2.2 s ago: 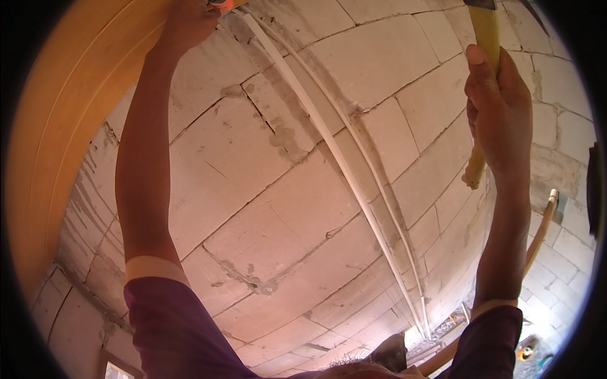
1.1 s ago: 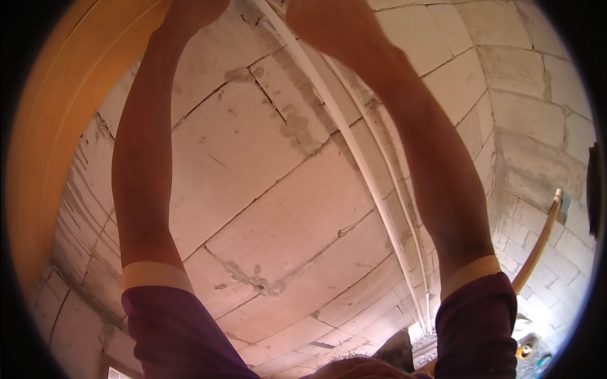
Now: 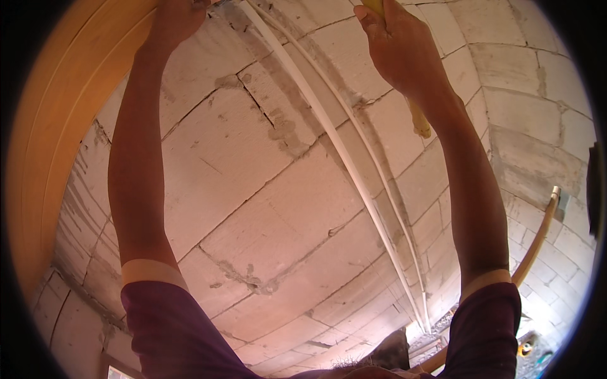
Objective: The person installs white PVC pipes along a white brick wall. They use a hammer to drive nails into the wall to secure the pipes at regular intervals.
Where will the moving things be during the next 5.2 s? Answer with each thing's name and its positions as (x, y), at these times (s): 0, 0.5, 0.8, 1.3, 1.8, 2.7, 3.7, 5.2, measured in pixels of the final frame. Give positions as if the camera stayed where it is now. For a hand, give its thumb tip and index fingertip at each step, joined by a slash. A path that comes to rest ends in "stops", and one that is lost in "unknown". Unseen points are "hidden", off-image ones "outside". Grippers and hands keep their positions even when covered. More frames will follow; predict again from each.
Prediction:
yellow-handled claw hammer: (376, 7) (393, 111) (392, 88) (388, 47) (381, 9) (360, 12) (396, 105) outside
orange-handled chisel: (214, 2) hidden hidden hidden (195, 15) hidden hidden outside
left hand: outside outside outside outside (206, 21)/(193, 6) outside (210, 1)/outside outside
right hand: (367, 8)/(381, 23) outside/(348, 2) outside outside (372, 8)/(383, 25) (344, 13)/(362, 26) outside (372, 2)/(387, 18)

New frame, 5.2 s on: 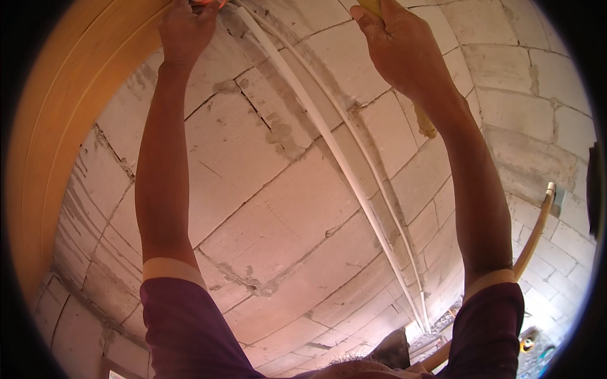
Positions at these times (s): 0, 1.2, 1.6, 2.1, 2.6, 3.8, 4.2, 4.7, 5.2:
yellow-handled claw hammer: (371, 7) hidden (354, 92) (480, 22) (481, 61) (348, 81) (384, 95) (431, 121) (400, 31)
orange-handled chisel: (214, 3) hidden hidden hidden (224, 12) hidden hidden (199, 12) (232, 36)
left hand: (206, 1)/outside outside outside outside outside outside outside (206, 5)/(191, 8) (240, 5)/outside
right hand: (364, 10)/(378, 24) outside outside (462, 27)/(464, 38) (465, 68)/(464, 78) outside outside outside/(368, 12) (383, 21)/(401, 42)

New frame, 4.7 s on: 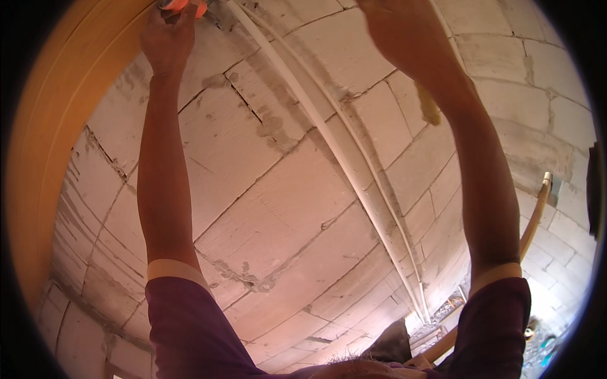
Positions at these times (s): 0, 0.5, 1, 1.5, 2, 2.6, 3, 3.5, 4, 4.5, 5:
yellow-handled claw hammer: (429, 108) (396, 17) (360, 106) hidden hidden (406, 22) (398, 21) (347, 106) (363, 101) (427, 23) (425, 134)
orange-handled chisel: (188, 6) (222, 27) hidden hidden hidden (199, 19) hidden hidden hidden (178, 21) hidden
left hand: outside/(179, 2) outside outside outside (223, 2)/outside (183, 1)/outside outside (233, 9)/outside (237, 4)/outside (177, 15)/(169, 14) outside
right hand: outside (378, 6)/(396, 28) outside/(307, 0) outside (283, 1)/outside (390, 26)/(412, 52) (378, 20)/(400, 42) outside/(309, 5) outside (394, 17)/(412, 43) (373, 10)/(393, 29)

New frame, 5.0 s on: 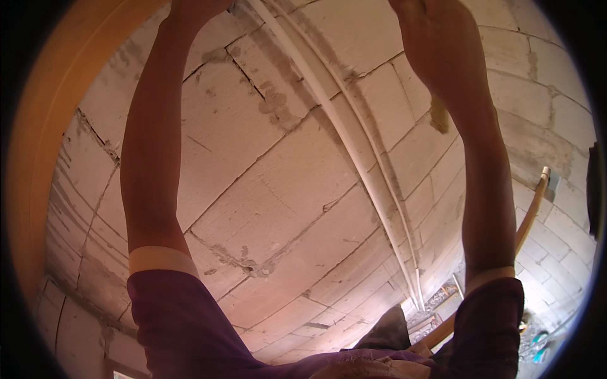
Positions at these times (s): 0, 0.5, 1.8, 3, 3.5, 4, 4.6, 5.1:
yellow-handled claw hammer: (439, 114) (364, 64) (420, 18) hidden (390, 84) (411, 104) outside (479, 33)
right hand: outside/(409, 9) outside (403, 30)/(414, 56) outside outside outside outside/(399, 2) (460, 34)/(462, 68)

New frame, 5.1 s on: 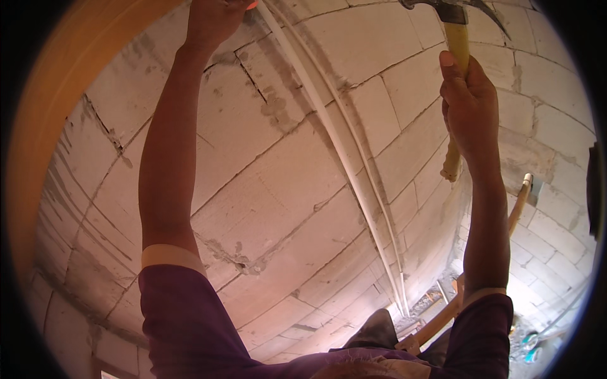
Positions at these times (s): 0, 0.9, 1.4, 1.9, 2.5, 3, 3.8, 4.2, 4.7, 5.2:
yellow-handled claw hammer: (459, 52) hidden hidden (480, 42) (404, 106) (424, 116) (449, 131) (450, 40) (375, 111) (371, 97)
orange-handled chisel: (250, 5) hidden hidden (249, 3) hidden hidden (271, 19) (239, 7) hidden hidden
left hand: outside outside outside outside outside (269, 4)/outside outside outside outside outside
right hand: (443, 53)/(443, 81) outside outside/(371, 10) (461, 41)/(456, 56) outside outside/(354, 5) (430, 21)/(433, 44) (442, 47)/(433, 69) outside/(350, 7) outside/(340, 4)

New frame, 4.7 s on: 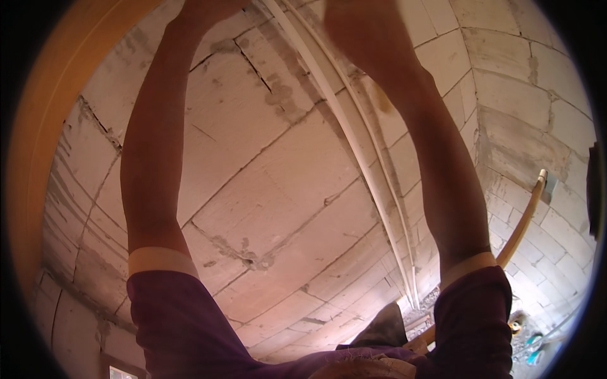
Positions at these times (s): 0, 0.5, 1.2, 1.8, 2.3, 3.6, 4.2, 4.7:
yellow-handled claw hammer: (383, 99) (377, 84) (439, 131) (388, 98) (431, 108) (388, 84) (458, 24) (427, 22)
orange-handled chisel: hidden hidden hidden hidden (204, 5) hidden (190, 11) (250, 0)
left hand: outside outside outside outside outside outside (199, 3)/(196, 0) outside
right hand: outside outside outside/(419, 28) outside outside outside (442, 27)/(450, 61) (411, 25)/(424, 59)

